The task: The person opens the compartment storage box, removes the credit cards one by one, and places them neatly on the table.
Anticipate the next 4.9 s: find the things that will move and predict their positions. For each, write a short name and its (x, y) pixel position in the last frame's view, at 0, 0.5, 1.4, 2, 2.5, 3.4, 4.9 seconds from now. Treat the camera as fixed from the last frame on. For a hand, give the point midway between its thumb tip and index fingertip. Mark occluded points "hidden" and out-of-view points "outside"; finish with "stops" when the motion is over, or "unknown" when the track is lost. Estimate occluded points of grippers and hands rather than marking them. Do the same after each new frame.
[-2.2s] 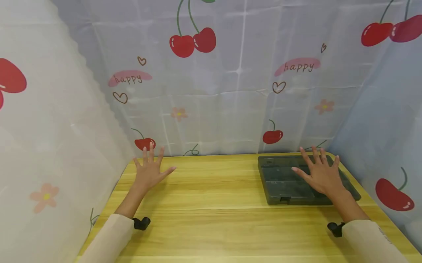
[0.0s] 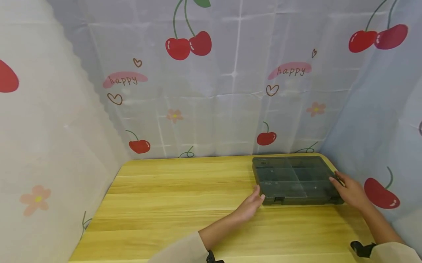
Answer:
translucent gray compartment storage box: (297, 180) (296, 179) (285, 185) (268, 186) (249, 184) (227, 181) (224, 180)
left hand: (262, 190) (265, 191) (251, 196) (231, 195) (210, 192) (187, 189) (182, 187)
right hand: (335, 174) (336, 177) (324, 184) (305, 187) (284, 186) (262, 182) (260, 180)

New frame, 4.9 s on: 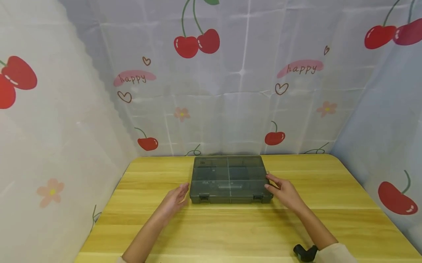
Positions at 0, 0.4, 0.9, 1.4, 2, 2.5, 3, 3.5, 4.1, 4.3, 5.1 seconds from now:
left hand: (188, 184) (188, 176) (192, 170) (195, 173) stops
right hand: (267, 180) (268, 181) (270, 187) (263, 193) (261, 195) (262, 196) (261, 197) stops

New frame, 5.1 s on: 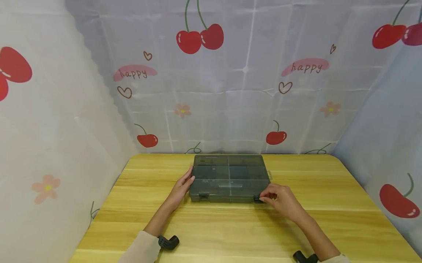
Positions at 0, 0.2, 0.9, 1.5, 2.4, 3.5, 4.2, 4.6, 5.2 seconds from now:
right hand: (262, 200) (260, 199) (242, 197) (224, 197) (208, 195) stops

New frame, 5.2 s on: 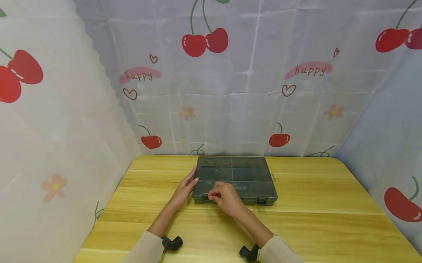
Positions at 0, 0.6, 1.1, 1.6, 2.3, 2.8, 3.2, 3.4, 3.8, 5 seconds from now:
left hand: (199, 172) (199, 173) (199, 173) (199, 173) (199, 173) (198, 172) (197, 174) (195, 175) (192, 185) (195, 193)
right hand: (210, 198) (210, 198) (210, 199) (211, 204) (210, 201) (214, 197) (226, 192) (235, 191) (262, 186) (277, 195)

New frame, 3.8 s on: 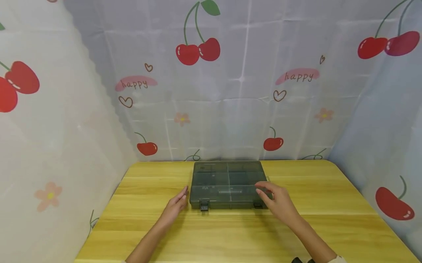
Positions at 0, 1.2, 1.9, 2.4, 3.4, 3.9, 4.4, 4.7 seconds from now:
translucent gray compartment storage box: (229, 184) (230, 185) (230, 187) (229, 189) (229, 194) stops
left hand: (189, 191) (192, 199) (192, 201) (189, 199) (190, 200) (190, 198) (189, 194) (189, 190)
right hand: (257, 189) (272, 197) (273, 198) (273, 197) (276, 198) (279, 197) (279, 193) (279, 188)

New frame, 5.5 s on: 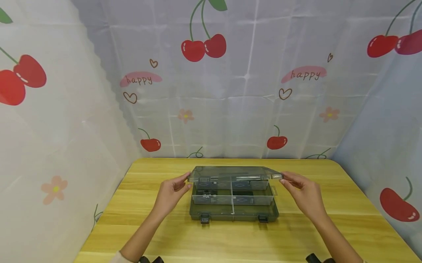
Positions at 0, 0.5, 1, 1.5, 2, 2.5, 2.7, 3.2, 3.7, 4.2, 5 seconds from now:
left hand: (193, 179) (193, 172) (192, 168) (192, 159) (193, 155) (195, 156) (195, 157) (196, 160) (198, 161) stops
right hand: (283, 177) (283, 172) (285, 168) (283, 160) (280, 156) (277, 156) (275, 156) (273, 156) (271, 158) stops

